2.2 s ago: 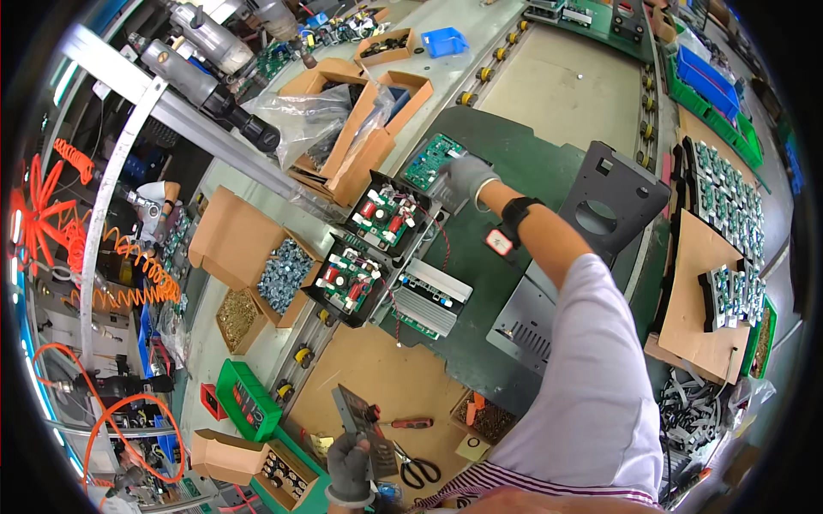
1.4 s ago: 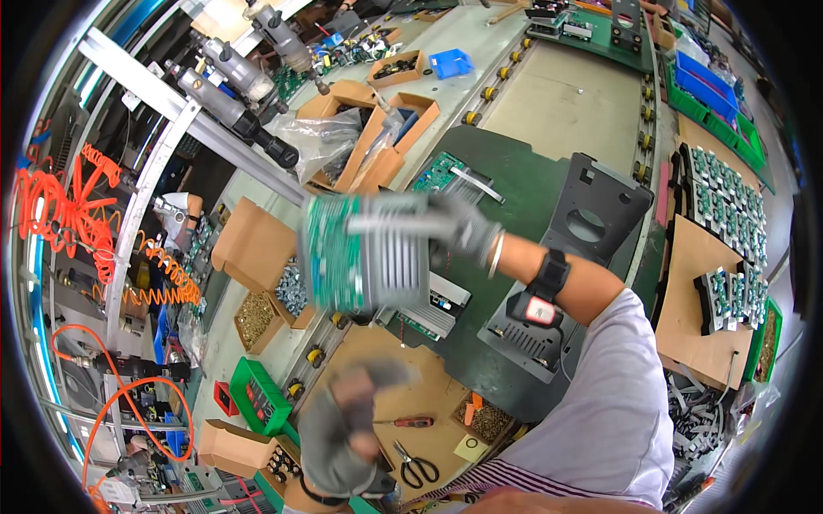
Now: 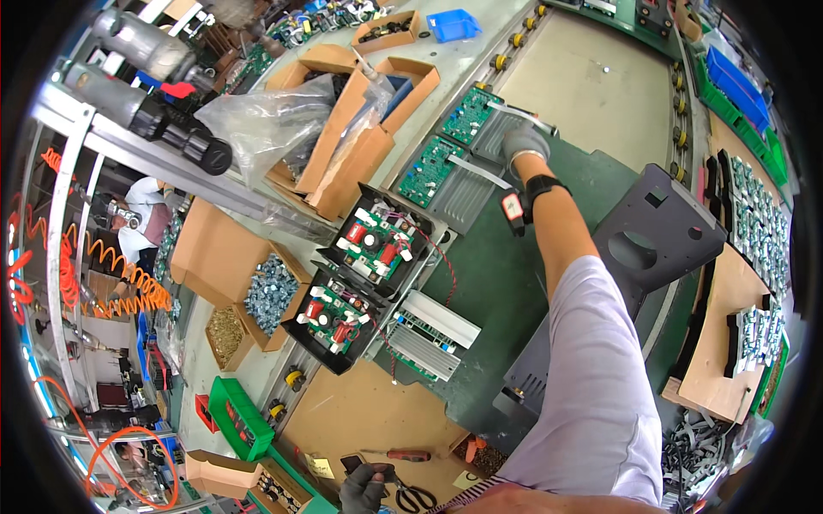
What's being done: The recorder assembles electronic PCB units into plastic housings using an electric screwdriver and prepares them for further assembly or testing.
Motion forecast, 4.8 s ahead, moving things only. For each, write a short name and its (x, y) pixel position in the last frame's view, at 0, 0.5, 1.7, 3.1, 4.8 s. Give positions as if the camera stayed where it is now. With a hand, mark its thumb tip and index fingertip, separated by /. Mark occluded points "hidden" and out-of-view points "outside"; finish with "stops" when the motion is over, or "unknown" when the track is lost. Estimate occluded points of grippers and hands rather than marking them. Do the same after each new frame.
left hand: (380, 475)/(384, 472) outside outside unknown
right hand: (513, 144)/(517, 140) (429, 279)/(437, 270) (526, 357)/(526, 345) (696, 509)/(695, 506) (670, 494)/(667, 496)

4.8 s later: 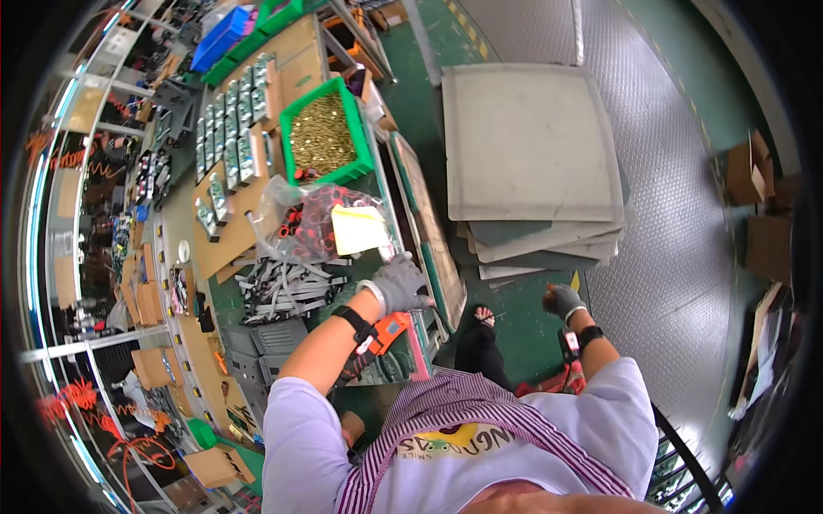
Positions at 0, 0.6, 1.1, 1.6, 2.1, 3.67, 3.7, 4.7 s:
light grey pallet mat: (530, 144) (522, 143) (532, 133) (567, 205) (529, 257) (218, 357) (218, 359) (213, 340)
left hand: (428, 302)/(421, 281) (422, 299)/(416, 291) (426, 289)/(420, 282) (516, 254)/(503, 254) (468, 284)/(468, 273) (237, 445)/(246, 443) (239, 444)/(247, 442) (261, 410)/(248, 398)
right hand: (544, 293)/(545, 298) (456, 225)/(456, 226) (493, 214)/(485, 215) (511, 280)/(490, 278) (606, 302)/(611, 299) (177, 269)/(176, 263) (176, 274)/(177, 268) (199, 398)/(196, 386)

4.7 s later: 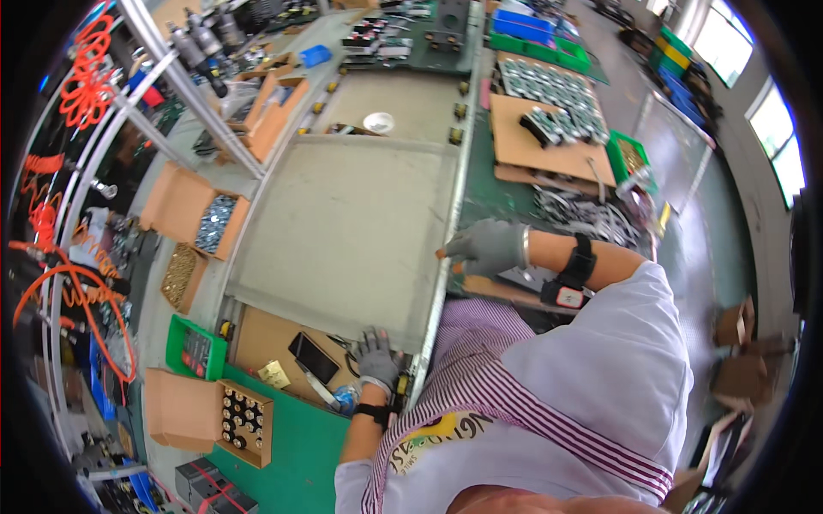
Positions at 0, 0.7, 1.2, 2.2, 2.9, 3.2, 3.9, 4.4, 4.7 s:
left hand: (403, 354)/(384, 331) (485, 261)/(469, 254) (492, 271)/(474, 273) (592, 369)/(595, 355) (645, 485)/(647, 484) (657, 497)/(658, 497) unknown
right hand: (461, 269)/(444, 253) (609, 280)/(610, 277) (597, 286)/(592, 283) (645, 387)/(649, 368) unknown

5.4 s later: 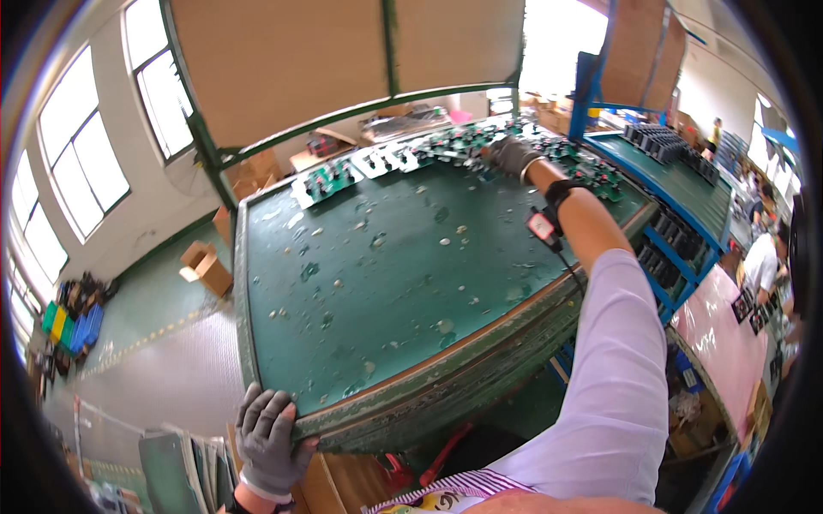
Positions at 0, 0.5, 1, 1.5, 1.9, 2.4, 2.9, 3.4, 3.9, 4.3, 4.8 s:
right hand: (482, 160)/(490, 163) (374, 161)/(384, 166) unknown

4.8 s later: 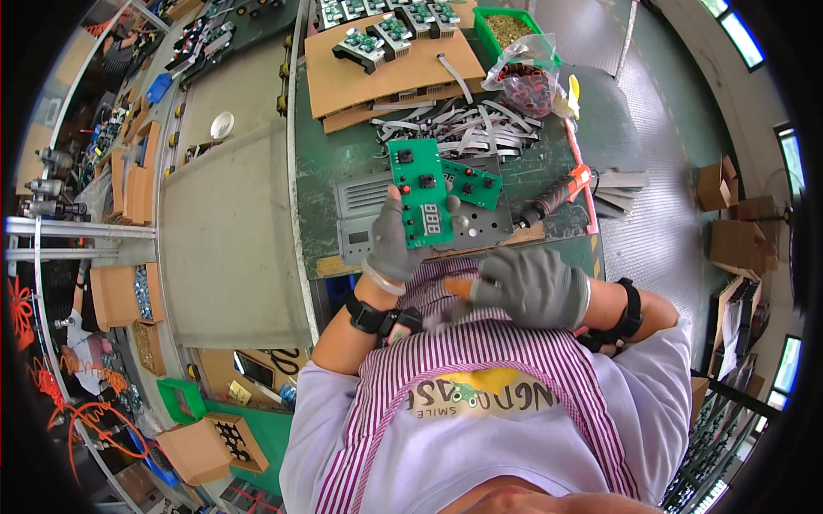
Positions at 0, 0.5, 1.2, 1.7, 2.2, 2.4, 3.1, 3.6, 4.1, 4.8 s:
green display circuit board: (420, 193) (384, 222) (383, 233) stops
green display circuit board: (469, 184) (469, 184) (469, 184) (469, 184) (469, 184) (469, 184) (467, 184) (539, 215) (506, 233) (493, 212)
dark-handled pliers: (445, 314) (553, 218) (553, 223) (549, 232) (547, 236) (545, 232) (533, 277) (575, 190) (551, 186) hidden
left hand: (391, 188)/(439, 180) (380, 240)/(388, 215) (380, 254)/(392, 234) (382, 252)/(387, 232) (380, 262)/(384, 237) (379, 246)/(377, 223) (438, 195)/(449, 154) (512, 259)/(495, 200) (469, 216)/(514, 228) (453, 203)/(504, 210)
right hand: (497, 284)/(477, 268) (559, 253)/(547, 206) (556, 262)/(548, 217) (552, 268)/(543, 223) (553, 271)/(543, 226) (550, 270)/(537, 225) (537, 309)/(521, 273) (560, 221)/(559, 191) (544, 217)/(537, 181) (543, 252)/(541, 229)

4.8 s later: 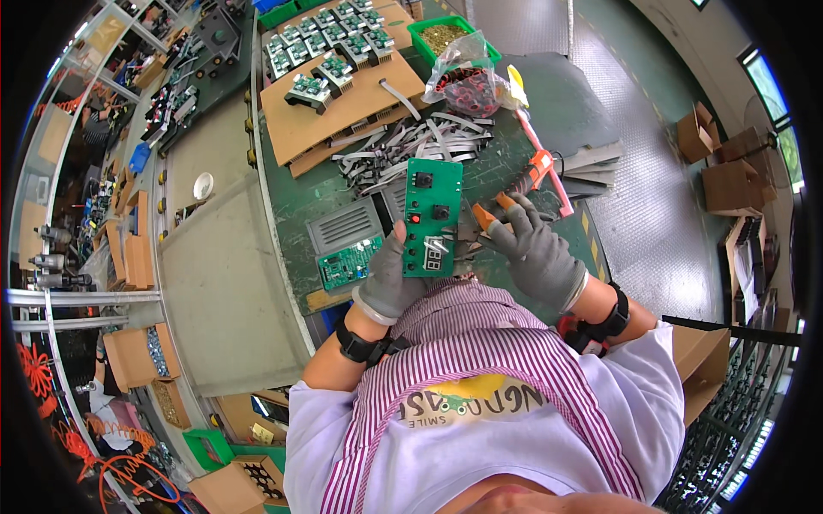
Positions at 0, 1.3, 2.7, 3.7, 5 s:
light grey pallet mat: (225, 293) (225, 293) (225, 293) (225, 293) (190, 247)
green display circuit board: (432, 218) (441, 223) (438, 234) stops
left hand: (394, 218)/(451, 214) (434, 248)/(440, 224) (344, 252)/(338, 232) (313, 386)/(312, 395) (266, 334)/(266, 333)
right hand: (502, 245)/(493, 223) (554, 178)/(549, 161) (499, 161)/(491, 146) (492, 106)/(474, 93) (272, 263)/(261, 246)

